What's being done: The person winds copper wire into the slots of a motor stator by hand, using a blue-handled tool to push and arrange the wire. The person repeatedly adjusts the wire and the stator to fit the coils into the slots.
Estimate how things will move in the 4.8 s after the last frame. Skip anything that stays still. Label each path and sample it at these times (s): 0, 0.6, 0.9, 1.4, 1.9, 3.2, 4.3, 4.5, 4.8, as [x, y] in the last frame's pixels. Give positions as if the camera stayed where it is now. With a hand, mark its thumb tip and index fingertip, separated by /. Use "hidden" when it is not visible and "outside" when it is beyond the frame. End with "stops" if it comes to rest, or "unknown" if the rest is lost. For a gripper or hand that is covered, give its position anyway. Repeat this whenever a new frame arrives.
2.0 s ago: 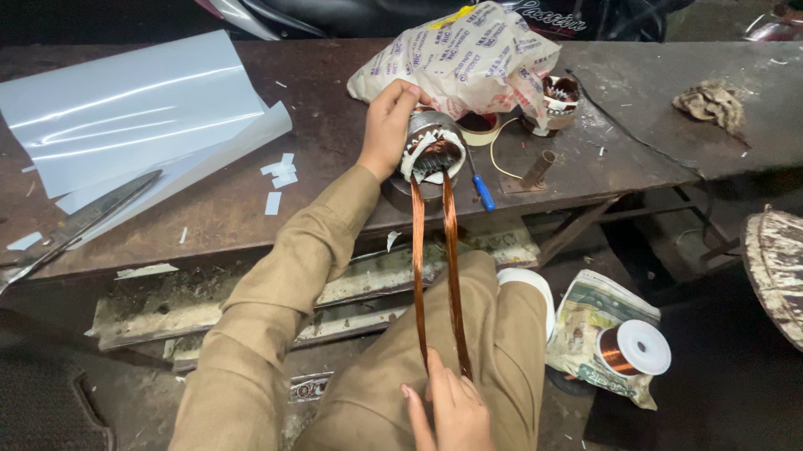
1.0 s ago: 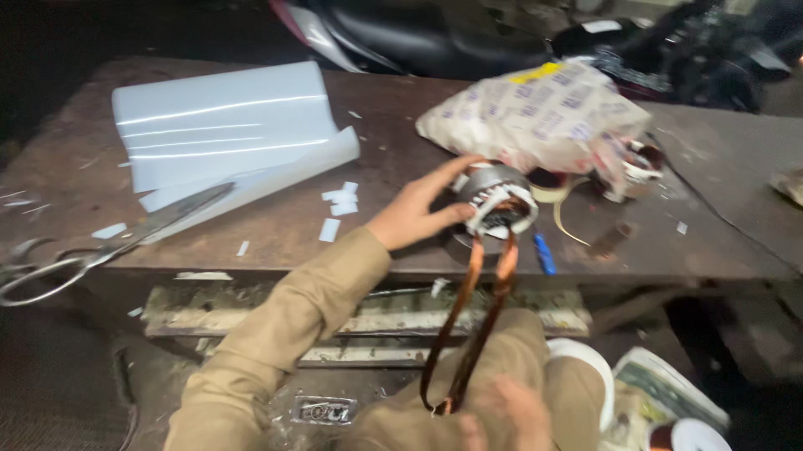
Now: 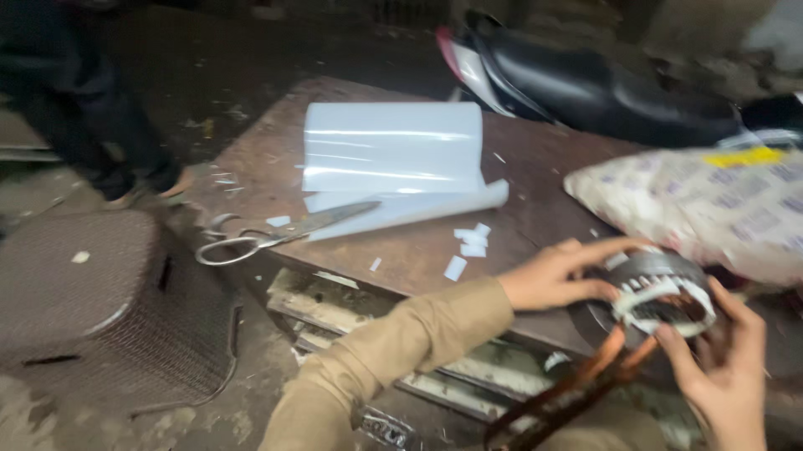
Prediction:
grey motor stator with white insulation: [659, 291] [701, 303] [705, 306] [701, 310] [758, 329] stops
copper wire coil: [575, 388] [575, 388] [574, 406] [576, 427] [587, 425] outside [708, 401] [700, 411] [708, 436]
left hand: [620, 301]/[646, 241] [638, 331]/[660, 247] [639, 330]/[665, 251] [639, 328]/[666, 253] [717, 323]/[799, 328] outside [709, 420]/[728, 390] [694, 417]/[716, 385] [713, 381]/[718, 369]
right hand: [660, 331]/[715, 289] outside outside/[508, 432] outside outside outside/[633, 437] [776, 404]/[746, 388] [772, 403]/[725, 398] [768, 415]/[726, 405]

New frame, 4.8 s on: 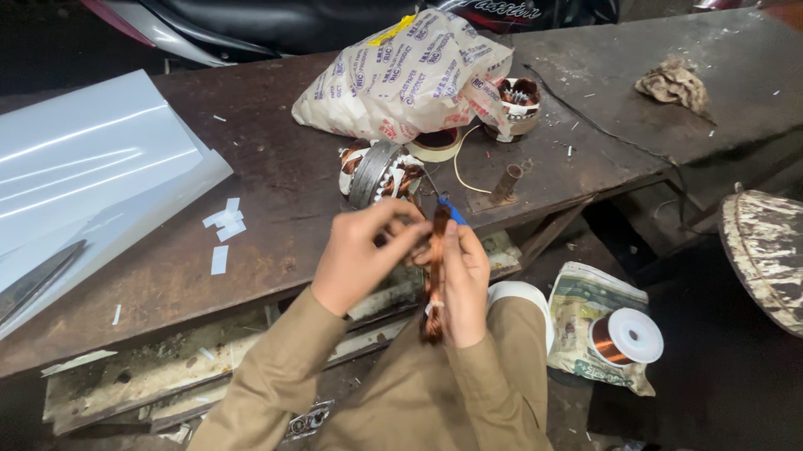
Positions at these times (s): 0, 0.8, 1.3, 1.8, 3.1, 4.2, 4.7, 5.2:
grey motor stator with white insulation: [379, 174] [377, 179] [377, 181] [364, 182] stops
copper wire coil: [435, 266] [414, 255] [432, 251] [428, 253] [375, 265] [390, 260] [393, 264] [397, 260]
left hand: [415, 226]/[416, 215] [437, 168]/[426, 138] [350, 178]/[365, 163] [373, 186]/[387, 162] [352, 175]/[355, 165] [359, 176]/[357, 168] [357, 174]/[350, 170] [354, 170]/[354, 162]
right hand: [454, 228]/[434, 238] [428, 208]/[421, 215] [415, 202]/[415, 209] [411, 196]/[415, 201] [394, 208]/[397, 199] [407, 200]/[413, 195] [408, 205]/[413, 198] [410, 215]/[406, 191]

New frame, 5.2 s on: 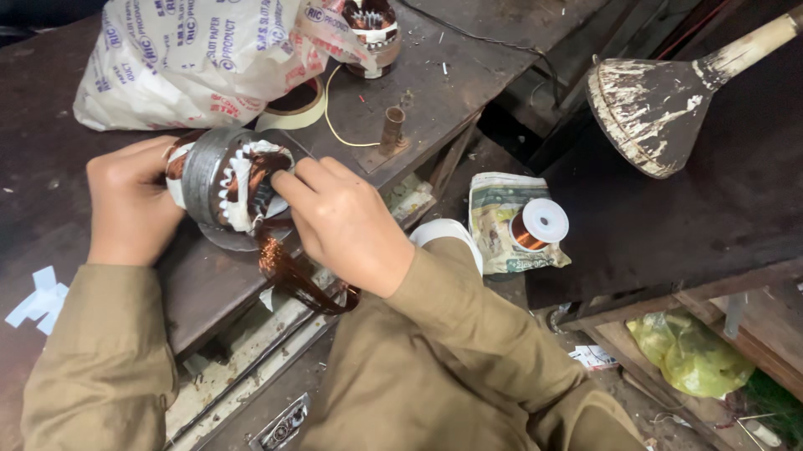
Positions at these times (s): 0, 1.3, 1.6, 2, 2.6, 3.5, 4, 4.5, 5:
copper wire coil: [301, 273] [307, 277] [305, 272] [306, 271] [309, 271] [302, 274] [313, 268] stops
left hand: [202, 166]/[196, 155] [212, 181]/[203, 157] [190, 171]/[190, 142] [194, 174]/[193, 149] [208, 181]/[200, 159] [188, 173]/[183, 146] [202, 182]/[199, 154] [209, 186]/[201, 159] [215, 187]/[203, 157]
right hand: [297, 210]/[279, 182] [263, 208]/[264, 198] [265, 212]/[257, 197] [271, 206]/[258, 190] [270, 209]/[258, 198] [268, 205]/[261, 192] [282, 198]/[273, 186] [287, 196]/[278, 186] [292, 197]/[283, 184]

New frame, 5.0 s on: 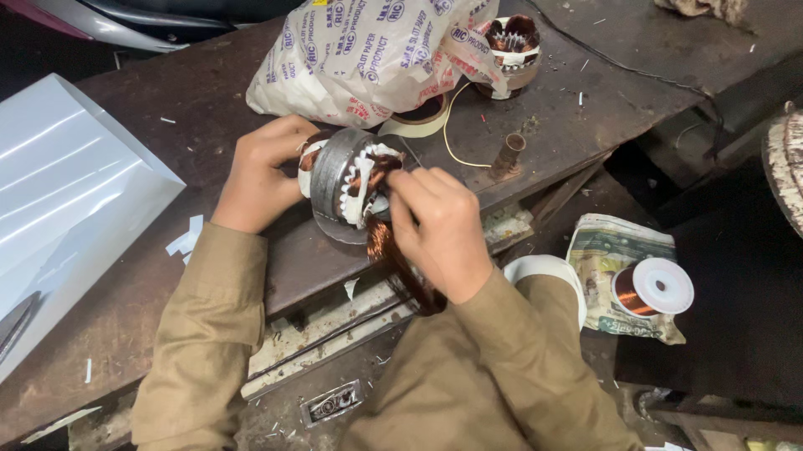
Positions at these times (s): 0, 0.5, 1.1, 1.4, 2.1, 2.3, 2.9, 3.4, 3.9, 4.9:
copper wire coil: [399, 263] [394, 268] [383, 266] [385, 272] [382, 268] [380, 271] [388, 273] stops
small white insulation paper strip: hidden hidden hidden hidden hidden hidden hidden [165, 323] outside [427, 235]
left hand: [330, 174]/[326, 147] [335, 179]/[332, 148] [331, 172]/[330, 149] [339, 169]/[337, 146] [327, 166]/[311, 154] [332, 163]/[314, 152] [234, 190]/[240, 167] [206, 369]/[169, 335] outside [263, 189]/[258, 168]
right hand: [395, 195]/[390, 183] [392, 195]/[389, 184] [382, 188]/[396, 190] [383, 191]/[407, 206] [381, 188]/[402, 197] [378, 186]/[402, 196] [516, 302]/[515, 300] [510, 303]/[514, 290] outside/[439, 444] [441, 249]/[444, 237]

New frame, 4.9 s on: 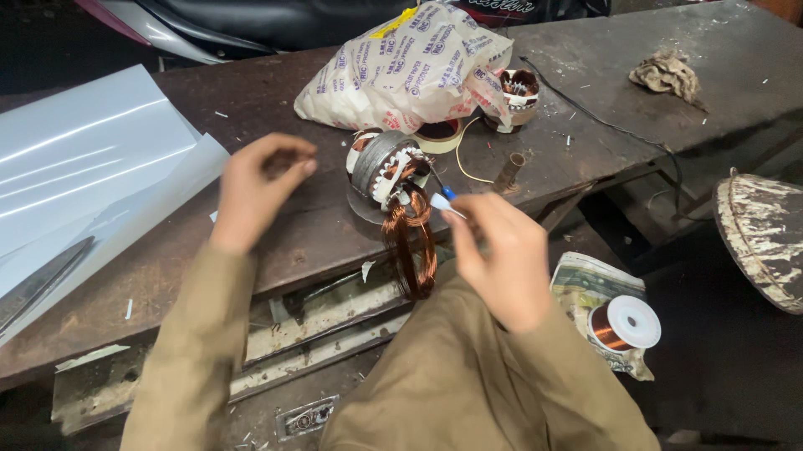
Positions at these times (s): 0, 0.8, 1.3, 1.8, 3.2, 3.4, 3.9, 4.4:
copper wire coil: [409, 241] [409, 241] [409, 241] [409, 241] [392, 252] [392, 254] [397, 246] [384, 239]
small white insulation paper strip: [443, 204] [413, 196] [396, 191] [399, 195] [390, 204] [390, 204] hidden hidden
left hand: [314, 166]/[311, 151] [361, 169]/[366, 148] [360, 171]/[365, 154] [362, 172]/[365, 159] [363, 171]/[370, 150] [362, 172]/[371, 146] [367, 168]/[366, 156] [367, 154]/[360, 147]
right hand: [453, 216]/[456, 206] [396, 199]/[403, 193] [398, 193]/[403, 183] [404, 198]/[409, 191] [404, 194]/[420, 202] [402, 192]/[423, 200] [409, 183]/[423, 104] [412, 187]/[378, 136]

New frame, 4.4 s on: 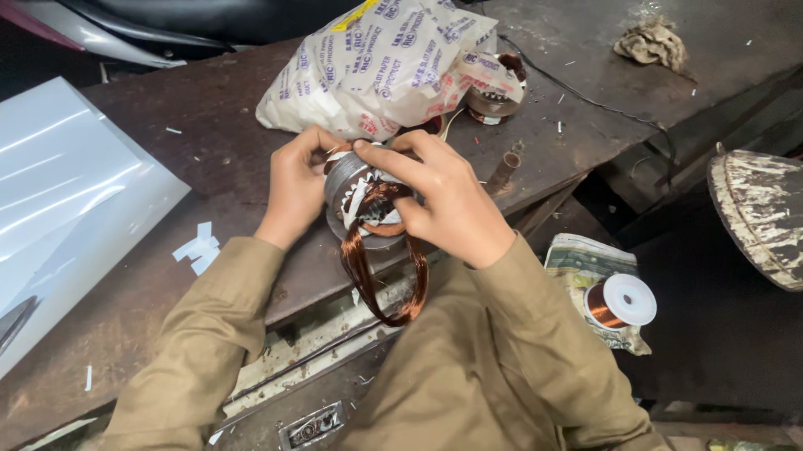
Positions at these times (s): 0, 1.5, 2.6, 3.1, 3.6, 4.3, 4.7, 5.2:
grey motor stator with white insulation: [368, 190] [358, 198] [378, 200] [378, 188] [371, 181] [391, 184] [387, 188] [374, 191]
copper wire coil: [383, 269] [375, 280] [375, 280] [375, 280] [389, 269] [462, 224] stops
left hand: [351, 159]/[342, 152] [321, 235]/[315, 200] [372, 244]/[326, 175] [379, 236]/[364, 116] [386, 229]/[343, 113] [337, 188]/[365, 166] [343, 191]/[350, 178] [343, 195]/[337, 191]
right hand: [408, 201]/[364, 148] [408, 243]/[399, 216] [416, 228]/[431, 200] [396, 225]/[409, 156] [391, 205]/[390, 144] [413, 247]/[425, 231] [390, 246]/[406, 219] [401, 218]/[409, 221]

